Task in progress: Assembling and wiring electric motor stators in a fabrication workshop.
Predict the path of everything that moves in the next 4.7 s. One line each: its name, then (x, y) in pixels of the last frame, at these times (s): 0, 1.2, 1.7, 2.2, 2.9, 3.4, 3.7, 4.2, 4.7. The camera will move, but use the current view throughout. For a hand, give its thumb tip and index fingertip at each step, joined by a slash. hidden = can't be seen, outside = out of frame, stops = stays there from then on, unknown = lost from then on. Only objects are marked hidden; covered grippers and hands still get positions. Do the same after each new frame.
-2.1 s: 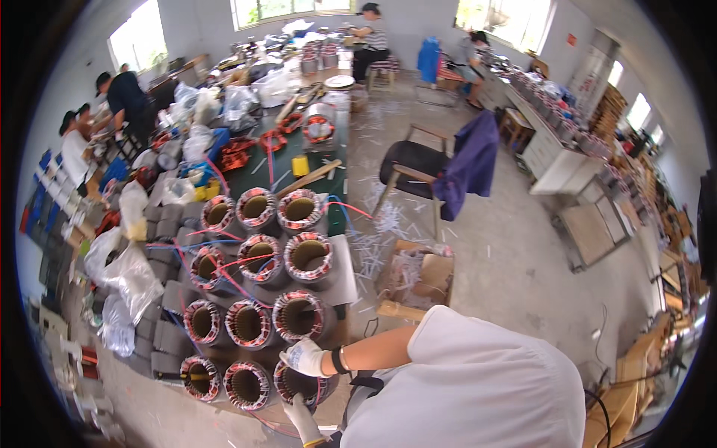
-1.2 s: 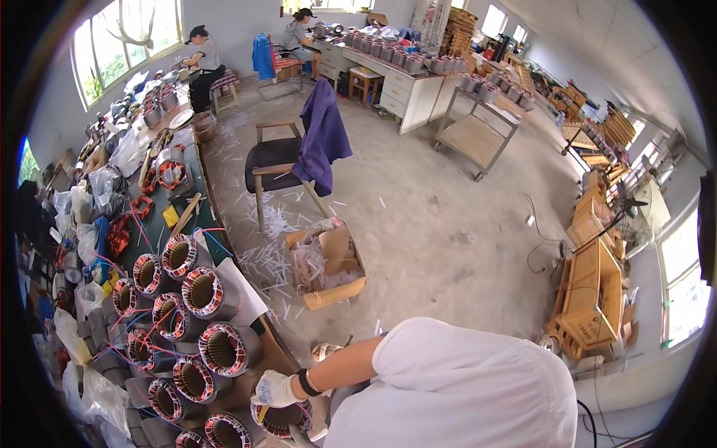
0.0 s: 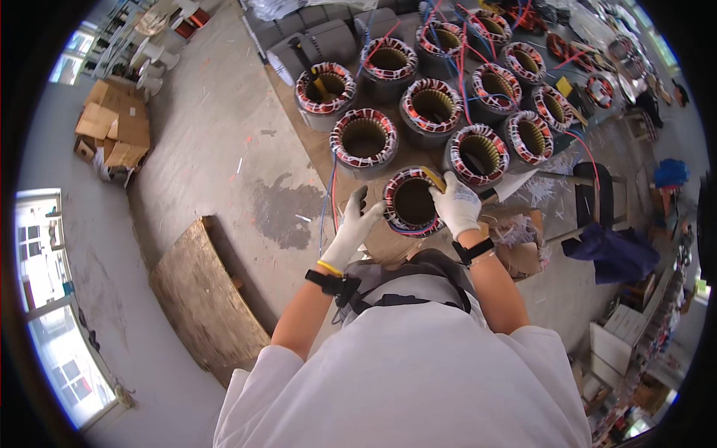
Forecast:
yellow flat stick tool: (434, 178) (362, 178) (388, 187) (413, 168) (374, 172) (381, 135) (381, 107) (378, 78) (378, 77)
wound motor stator with lead wires: (364, 142) (364, 142) (364, 140) (352, 153) (356, 155) (344, 154) (339, 160) stops
left hand: (381, 204)/(362, 187) (349, 218)/(344, 212) (343, 157)/(354, 143) (355, 194)/(351, 177) (355, 189)/(356, 173) (362, 169)/(367, 163) (358, 140)/(365, 131) (357, 132)/(365, 125) (358, 130)/(368, 124)
right hand: (433, 190)/(446, 179) (354, 194)/(352, 206) (364, 198)/(357, 192) (385, 171)/(382, 167) (356, 187)/(359, 180) (349, 153)/(355, 152) (343, 131)/(351, 129) (349, 98)/(355, 106) (349, 97)/(352, 92)

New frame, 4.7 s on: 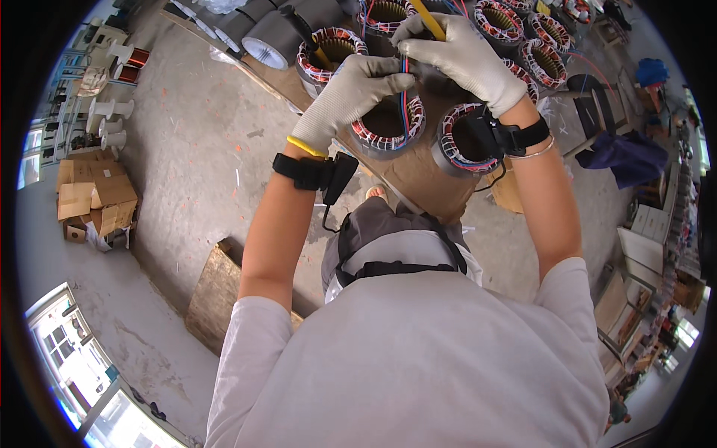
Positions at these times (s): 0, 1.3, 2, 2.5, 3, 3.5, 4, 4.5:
yellow flat stick tool: (428, 20) (437, 136) (436, 144) (438, 140) (435, 148) (419, 150) (414, 139) (400, 145)
left hand: (410, 82)/(412, 75) (401, 152)/(402, 140) (403, 150)/(398, 142) (405, 150)/(401, 140) (394, 162)/(397, 128) (397, 151)/(392, 131) stops
right hand: (403, 45)/(396, 42) (412, 146)/(417, 148) (409, 146)/(409, 145) (411, 145)/(412, 147) (414, 159)/(421, 156) (410, 155)/(411, 146) (407, 150)/(412, 142) (400, 148)/(403, 142)

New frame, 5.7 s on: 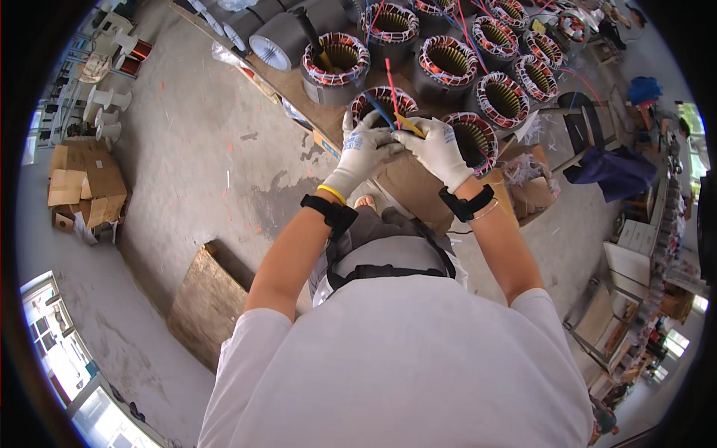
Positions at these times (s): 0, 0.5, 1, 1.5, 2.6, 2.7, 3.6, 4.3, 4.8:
yellow flat stick tool: (410, 127) (447, 68) (443, 30) (419, 136) (405, 135) (403, 132) (411, 128) (425, 78) (425, 76)
wound motor stator with lead wires: (383, 118) (391, 126) (391, 125) (388, 125) (386, 119) (386, 120) (385, 119) (395, 107) (395, 109)
left hand: (399, 148)/(399, 139) (418, 97)/(415, 94) (417, 82)/(416, 78) (418, 80)/(416, 73) (390, 154)/(387, 137) (391, 154)/(387, 137) (383, 154)/(388, 129) (403, 90)/(389, 93) (404, 86)/(386, 93)
right hand: (397, 134)/(399, 128) (417, 87)/(416, 83) (421, 55)/(421, 61) (402, 147)/(407, 137) (394, 149)/(401, 151) (394, 145)/(402, 147) (393, 143)/(402, 141) (406, 96)/(416, 101) (405, 94)/(416, 99)

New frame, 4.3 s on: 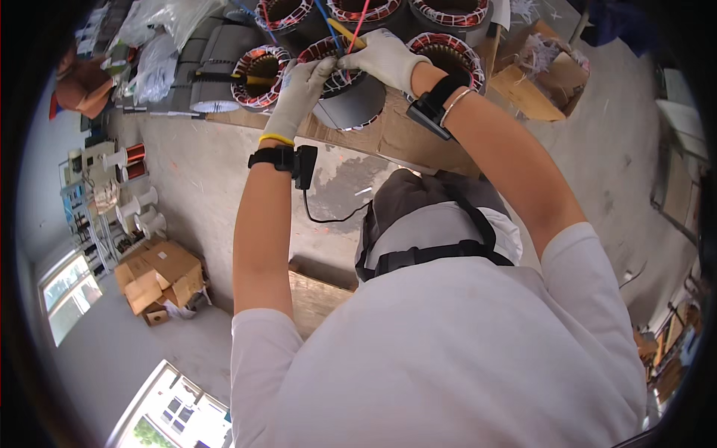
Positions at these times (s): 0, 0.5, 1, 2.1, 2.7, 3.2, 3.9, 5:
yellow flat stick tool: (346, 34) (344, 32) (352, 60) (354, 106) (350, 103) (350, 107) (383, 93) (356, 83)
wound motor stator with lead wires: (342, 81) (342, 84) (341, 89) (338, 84) (341, 81) (338, 79) (350, 105) (340, 118)
left hand: (333, 62)/(332, 69) (329, 58)/(328, 71) (368, 120)/(345, 104) (320, 74)/(313, 100) (310, 65)/(306, 92) (332, 86)/(318, 94) (386, 141)/(373, 121) (387, 129)/(377, 125)
right hand: (340, 66)/(358, 60) (336, 65)/(357, 57) (353, 92)/(364, 78) (382, 133)/(367, 108) (376, 139)/(361, 103) (379, 135)/(366, 107) (375, 118)/(383, 114) (370, 114)/(359, 107)

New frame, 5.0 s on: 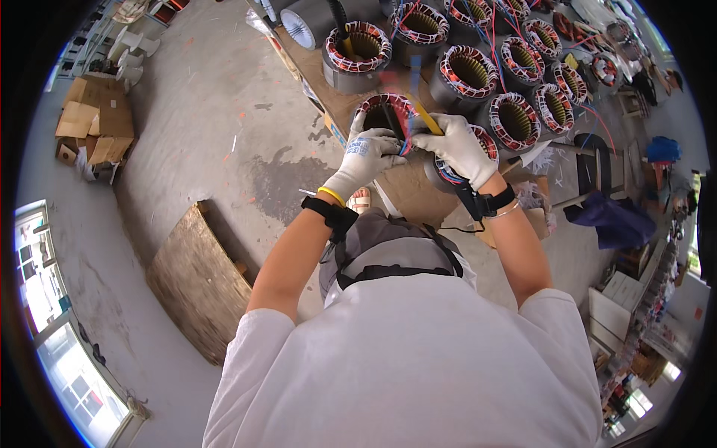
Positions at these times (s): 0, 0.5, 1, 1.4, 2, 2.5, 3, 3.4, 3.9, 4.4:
yellow flat stick tool: (426, 118) (409, 132) (404, 116) (442, 68) (419, 66) (442, 75) (402, 140) (397, 129) (430, 115) (423, 68)
wound motor stator with lead wires: (385, 127) (390, 126) (386, 129) (394, 142) (396, 143) (393, 139) (388, 131) (382, 121) (392, 139) (398, 138)
left hand: (404, 161)/(397, 153) (382, 147)/(388, 123) (404, 152)/(399, 142) (414, 110)/(402, 105) (415, 100)/(408, 92) (407, 96)/(398, 80) (390, 163)/(389, 148) (390, 154)/(388, 139) (415, 145)/(408, 137) (411, 113)/(405, 106)
right hand: (415, 143)/(409, 133) (397, 158)/(400, 154) (399, 145)/(401, 139) (424, 102)/(415, 89) (414, 86)/(408, 78) (429, 114)/(421, 109) (401, 160)/(405, 159) (395, 152)/(400, 149) (410, 134)/(410, 132) (411, 96)/(409, 92)

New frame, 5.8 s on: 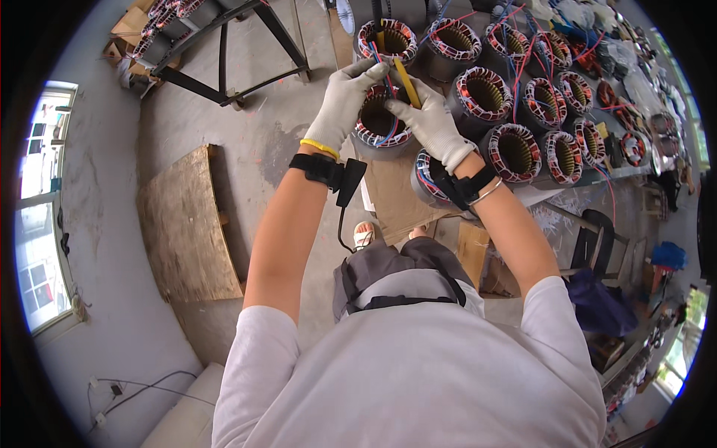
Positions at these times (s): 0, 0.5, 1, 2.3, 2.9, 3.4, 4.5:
yellow flat stick tool: (407, 83) (429, 93) (486, 155) hidden (437, 136) (440, 130) (409, 123)
wound motor stator with lead wires: (384, 121) (381, 123) (371, 127) (375, 121) (372, 114) stops
wound motor stator with lead wires: (446, 177) (446, 177) (446, 177) (446, 169) (444, 174) (444, 162) (407, 128)
left hand: (382, 66)/(387, 64) (367, 129)/(344, 114) (365, 136)/(340, 123) (375, 147)/(347, 149) (430, 181)/(405, 179) (423, 160)/(408, 153) (383, 175)/(370, 164)
right hand: (388, 104)/(387, 80) (423, 108)/(421, 106) (484, 165)/(481, 158) (467, 156)/(466, 136) (452, 151)/(452, 133) (454, 141)/(451, 122) (411, 127)/(406, 129)

